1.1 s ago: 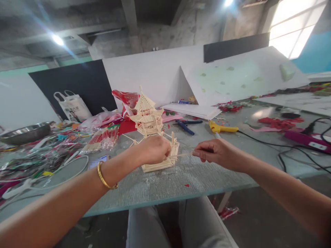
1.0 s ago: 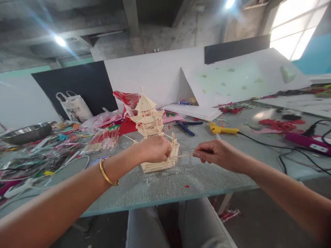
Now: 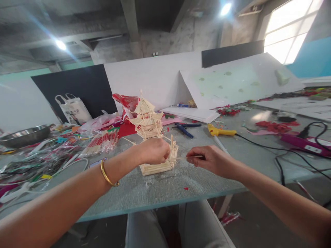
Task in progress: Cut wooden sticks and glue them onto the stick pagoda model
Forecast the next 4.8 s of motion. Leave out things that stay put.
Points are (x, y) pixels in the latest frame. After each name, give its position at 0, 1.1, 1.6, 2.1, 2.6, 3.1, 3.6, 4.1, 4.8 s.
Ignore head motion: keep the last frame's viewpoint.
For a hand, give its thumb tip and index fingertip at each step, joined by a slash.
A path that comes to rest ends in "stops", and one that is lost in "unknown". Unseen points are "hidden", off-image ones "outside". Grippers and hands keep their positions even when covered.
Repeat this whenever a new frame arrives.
thin wooden stick: (184, 158) (176, 157) (175, 158) (175, 157) (176, 156) (177, 158) (177, 157) (177, 157) (179, 156)
left hand: (161, 158)/(164, 162) (152, 154)/(153, 159) (152, 155)/(153, 159) (151, 155)/(152, 159) (157, 158)/(155, 161) (162, 158)/(160, 164) (164, 157)/(161, 163) (164, 158)/(162, 163) (166, 158)/(165, 162)
right hand: (190, 159)/(189, 163) (186, 158)/(186, 163) (185, 156)/(184, 161) (184, 157)/(184, 161) (185, 157)/(185, 161) (184, 157)/(185, 161) (184, 156)/(185, 161) (183, 155)/(184, 160) (188, 156)/(190, 162)

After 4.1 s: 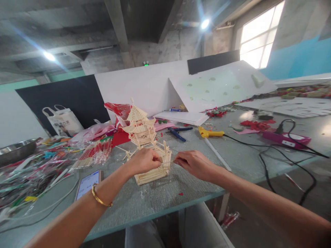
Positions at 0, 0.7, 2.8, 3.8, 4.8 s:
thin wooden stick: (170, 162) (172, 162) (122, 176) (109, 165) (106, 142)
blue-handled cutting pliers: (177, 132) (177, 132) (201, 132) (133, 190) (121, 158)
left hand: (157, 164)/(156, 170) (159, 165)/(159, 168) (115, 195)/(116, 197) (94, 181)/(100, 178) (93, 151)/(95, 158)
right hand: (176, 160)/(177, 165) (180, 160)/(182, 167) (198, 137)/(202, 147) (128, 202)/(132, 207) unknown

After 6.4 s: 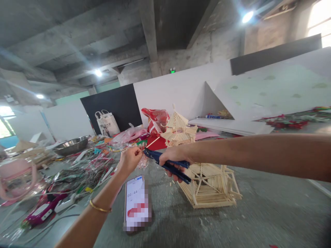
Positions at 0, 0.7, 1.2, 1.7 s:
right hand: (162, 165)/(167, 174) (159, 164)/(161, 170) (158, 163)/(163, 167) unknown

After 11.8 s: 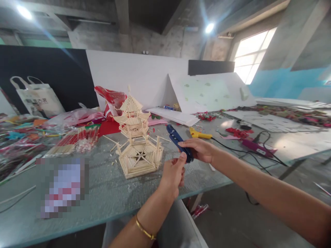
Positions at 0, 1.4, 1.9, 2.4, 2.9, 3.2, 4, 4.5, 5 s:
thin wooden stick: hidden (94, 159) (147, 151) (152, 157) hidden hidden (152, 157) stops
blue-handled cutting pliers: (179, 143) (165, 129) (165, 133) stops
left hand: (185, 150)/(184, 164) (96, 164)/(96, 165) (147, 154)/(144, 155) (150, 160)/(149, 162) (147, 161)/(148, 163) stops
right hand: (177, 145)/(181, 148) (168, 125)/(169, 124) (164, 132)/(165, 136) (169, 148)/(166, 150) (169, 152)/(167, 154) (168, 155)/(165, 157) (159, 160)/(156, 155) stops

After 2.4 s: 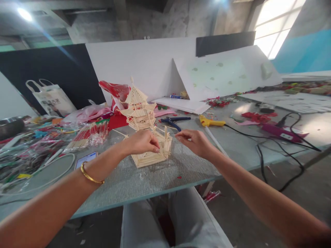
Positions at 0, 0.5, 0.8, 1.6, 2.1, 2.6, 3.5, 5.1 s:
blue-handled cutting pliers: (172, 122) (172, 122) (172, 122) (172, 122) (172, 122) (172, 122) (172, 122) (195, 109)
right hand: (178, 138)/(175, 141) (179, 142)/(176, 144) (177, 145)/(174, 148) (169, 150)/(165, 146) (171, 150)/(167, 147) (170, 150)/(166, 147) (173, 147)/(169, 144) (198, 120)/(196, 120)

